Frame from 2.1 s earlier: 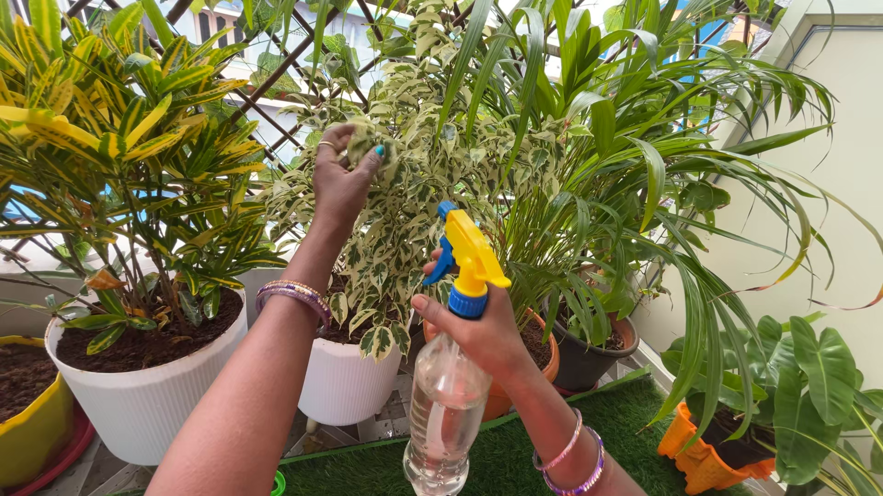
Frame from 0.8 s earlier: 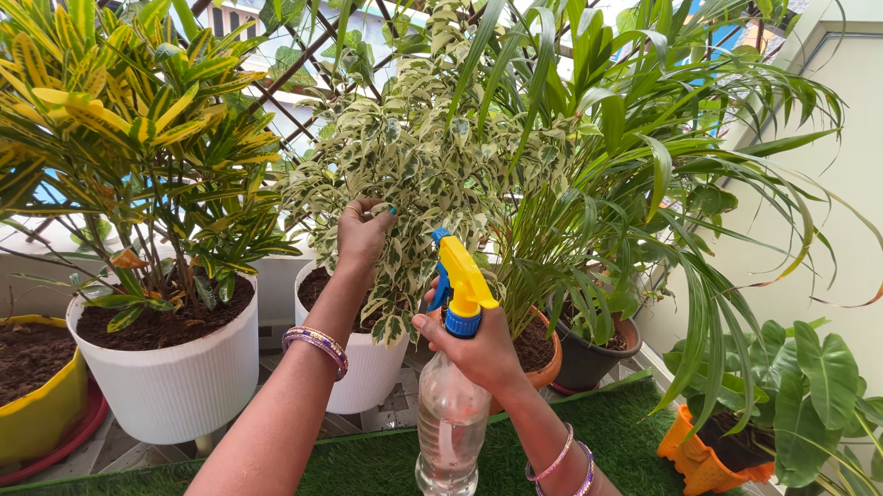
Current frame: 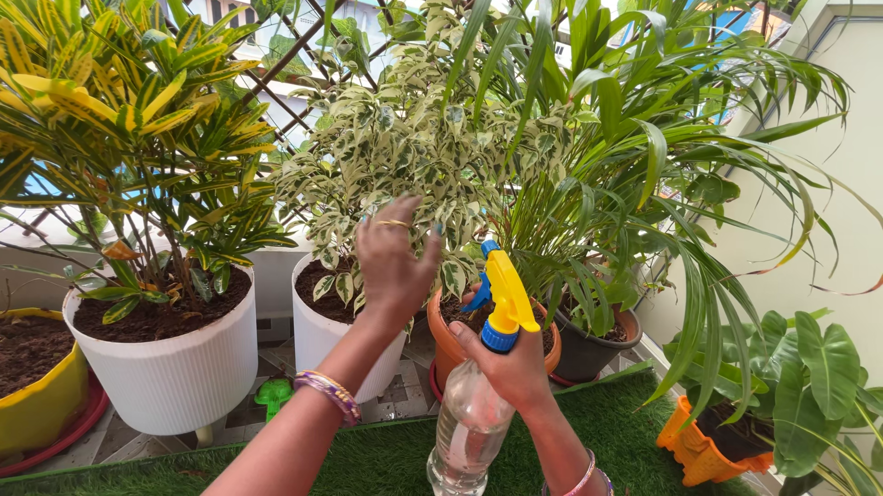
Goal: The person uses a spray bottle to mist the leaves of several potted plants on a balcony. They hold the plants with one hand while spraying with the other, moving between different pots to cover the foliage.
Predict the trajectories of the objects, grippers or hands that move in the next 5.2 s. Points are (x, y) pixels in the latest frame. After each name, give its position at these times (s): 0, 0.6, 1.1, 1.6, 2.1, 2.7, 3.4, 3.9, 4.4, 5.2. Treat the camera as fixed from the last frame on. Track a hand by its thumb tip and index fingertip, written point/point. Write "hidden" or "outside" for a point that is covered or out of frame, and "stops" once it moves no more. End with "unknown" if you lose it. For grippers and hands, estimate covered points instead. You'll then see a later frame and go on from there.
clear spray bottle with yellow and blue trigger head: (480, 379) (487, 380) (490, 375) (491, 392) (493, 398) (491, 399) (491, 397) (484, 396) (477, 402) (468, 406)
left hand: (437, 231)/(416, 196) (455, 246)/(440, 204) (455, 254)/(447, 218) (427, 295)/(449, 313) (410, 248)/(435, 266) (441, 249)/(446, 251) (437, 258)/(443, 260) (436, 253)/(440, 260) (435, 258)/(438, 261) (421, 263)/(425, 264)
right hand: (454, 328)/(475, 290) (461, 333)/(482, 298) (471, 336)/(494, 294) (466, 351)/(486, 307) (464, 358)/(481, 311) (460, 356)/(475, 318) (460, 355)/(476, 315) (451, 356)/(468, 318) (445, 368)/(461, 326) (437, 375)/(451, 337)

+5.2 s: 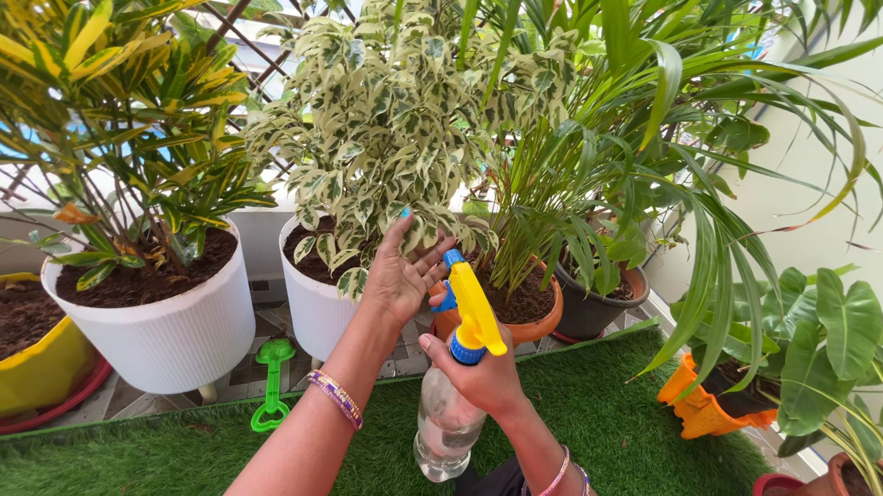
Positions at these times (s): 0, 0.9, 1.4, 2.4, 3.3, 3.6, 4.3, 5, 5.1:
clear spray bottle with yellow and blue trigger head: (455, 373) (430, 397) (421, 394) (421, 393) (430, 394) (451, 378) (498, 372) (459, 400) (449, 404)
left hand: (406, 220)/(414, 221) (354, 245)/(377, 246) (376, 250)/(381, 246) (380, 256)/(381, 251) (379, 249)/(389, 250) (345, 283)/(390, 270) (456, 220)/(448, 231) (422, 274)/(426, 271) (417, 276)/(420, 272)
right hand: (422, 342)/(437, 301) (391, 370)/(405, 328) (383, 367)/(400, 322) (381, 369)/(396, 324) (395, 364)/(412, 325) (428, 346)/(445, 315) (478, 346)/(502, 316) (433, 369)/(452, 333) (421, 374)/(438, 340)

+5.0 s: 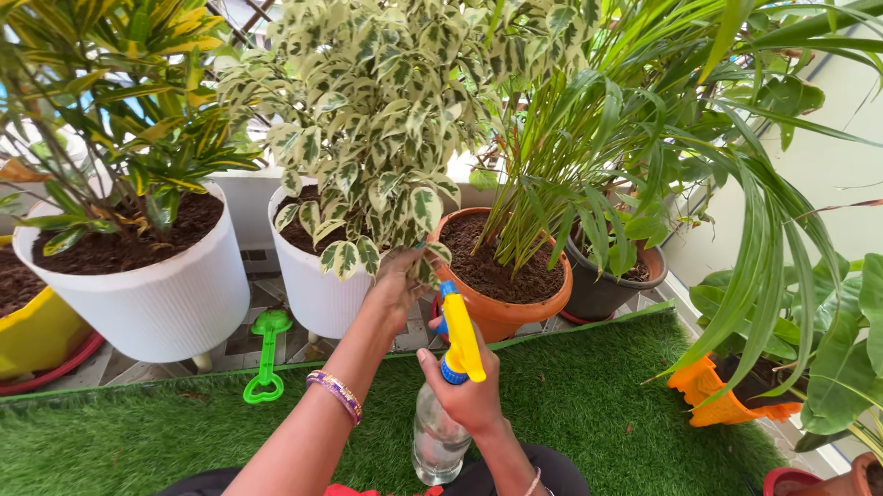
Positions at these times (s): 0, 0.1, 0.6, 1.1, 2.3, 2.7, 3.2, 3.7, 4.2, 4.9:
clear spray bottle with yellow and blue trigger head: (448, 389) (439, 390) (431, 385) (431, 392) (412, 386) (428, 381) (416, 385) (399, 387) (381, 384) (345, 353)
left hand: (419, 249)/(424, 246) (413, 251)/(417, 246) (414, 259)/(411, 248) (410, 255)/(410, 248) (416, 256)/(416, 249) (418, 253)/(425, 251) (304, 236)/(355, 227) (355, 225)/(355, 216) (319, 208)/(331, 208) (312, 189)/(309, 186)
right hand: (421, 354)/(443, 315) (410, 357)/(429, 321) (405, 359)/(424, 326) (406, 361)/(424, 326) (392, 356)/(416, 321) (410, 350)/(428, 314) (385, 345)/(399, 305) (370, 340)/(388, 289) (351, 334)/(359, 286) (321, 308)/(355, 232)

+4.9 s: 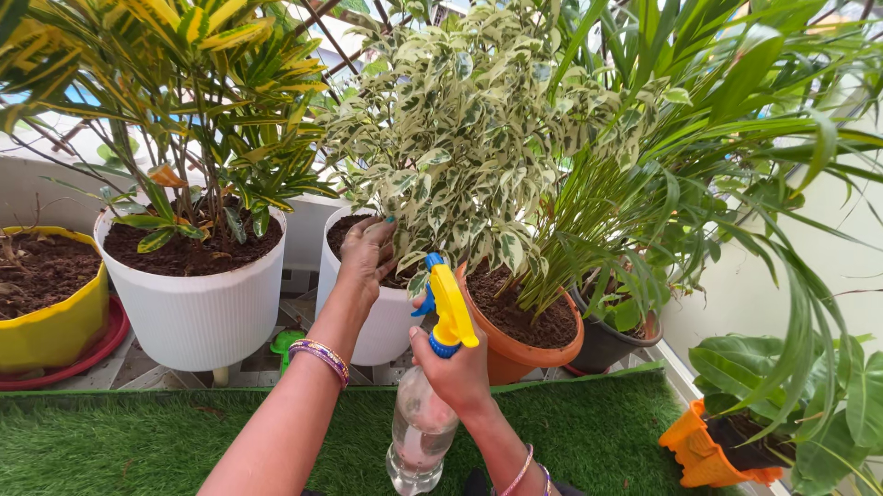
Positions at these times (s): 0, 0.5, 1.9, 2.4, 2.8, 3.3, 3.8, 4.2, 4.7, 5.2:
clear spray bottle with yellow and blue trigger head: (433, 375) (438, 372) (477, 363) (477, 372) (474, 361) (484, 361) (472, 346) (485, 317) (498, 292) (513, 280)
left hand: (389, 224)/(381, 220) (408, 228)/(404, 218) (434, 187)/(425, 174) (444, 205)/(436, 185) (445, 204)/(445, 183) (448, 203)/(449, 181) (445, 183)/(445, 178) (407, 137)/(392, 143) (476, 67)/(384, 52) (482, 95)/(458, 65)
right hand: (415, 332)/(452, 269) (422, 329)/(441, 290) (457, 307)/(469, 280) (448, 313)/(458, 282) (452, 310)/(461, 266) (460, 300)/(468, 274) (449, 282)/(458, 251) (468, 250)/(486, 211) (483, 237)/(497, 192) (496, 227)/(513, 179)

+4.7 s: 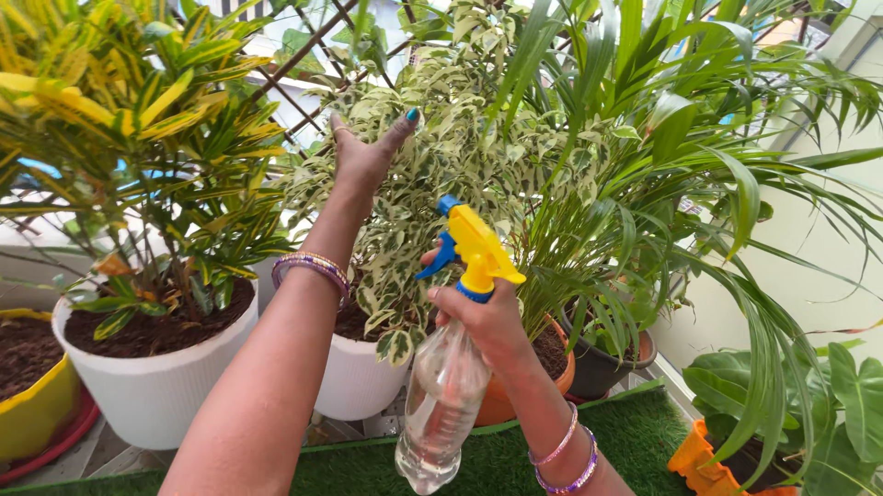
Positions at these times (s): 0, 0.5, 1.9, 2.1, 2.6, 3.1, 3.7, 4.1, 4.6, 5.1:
clear spray bottle with yellow and blue trigger head: (453, 347) (467, 332) (445, 362) (446, 361) (426, 375) (422, 372) (418, 348) (412, 349) (415, 353) (414, 371)
left hand: (414, 120)/(328, 112) (426, 145)/(401, 117) (398, 198)/(362, 195) (405, 218)/(373, 197) (380, 192)/(369, 184) (314, 179)/(292, 172) (350, 199)/(323, 170) (345, 206)/(340, 189) (343, 199)/(339, 197) (335, 205)/(332, 202)
right hand: (432, 292)/(442, 244) (445, 280)/(457, 229) (420, 300)/(422, 270) (422, 300)/(432, 263) (397, 316)/(400, 278) (391, 316)/(392, 280) (384, 287)/(387, 260) (379, 288)/(379, 261) (386, 288)/(388, 265) (388, 311)/(390, 277)

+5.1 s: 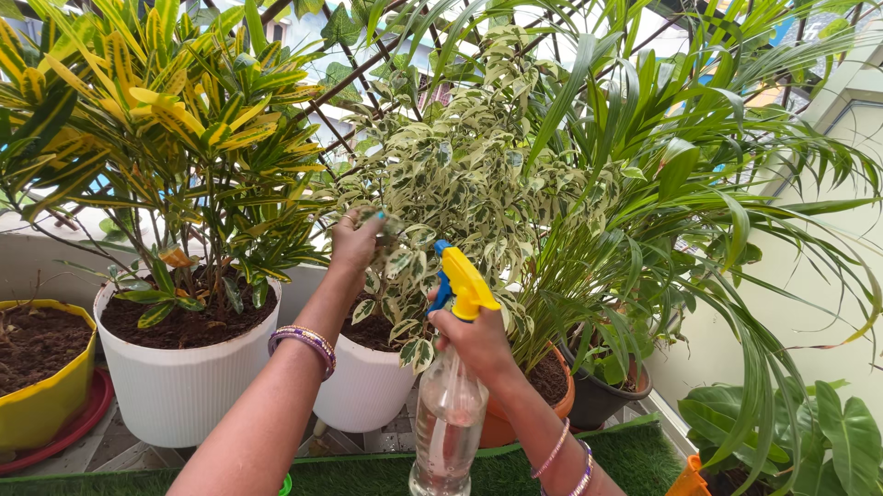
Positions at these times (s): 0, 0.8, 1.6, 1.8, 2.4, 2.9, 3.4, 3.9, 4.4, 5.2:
clear spray bottle with yellow and blue trigger head: (454, 369) (472, 391) (471, 393) (465, 405) (435, 409) (434, 410) (444, 412) (451, 429) (453, 436) (469, 446)
left hand: (381, 219)/(377, 216) (408, 234)/(361, 229) (380, 233)/(362, 223) (378, 250)/(372, 244) (375, 279)/(370, 272) (368, 263)/(373, 274) (373, 266)/(376, 265) (386, 283)/(384, 289) (394, 304)/(396, 295) (378, 304)/(380, 310)
right hand: (434, 314)/(436, 284) (454, 341)/(452, 318) (448, 353)/(449, 324) (442, 368)/(447, 331) (410, 362)/(417, 326) (408, 362)/(414, 330) (422, 364)/(433, 323) (429, 385)/(447, 328) (425, 392)/(429, 357) (455, 404)/(465, 376)

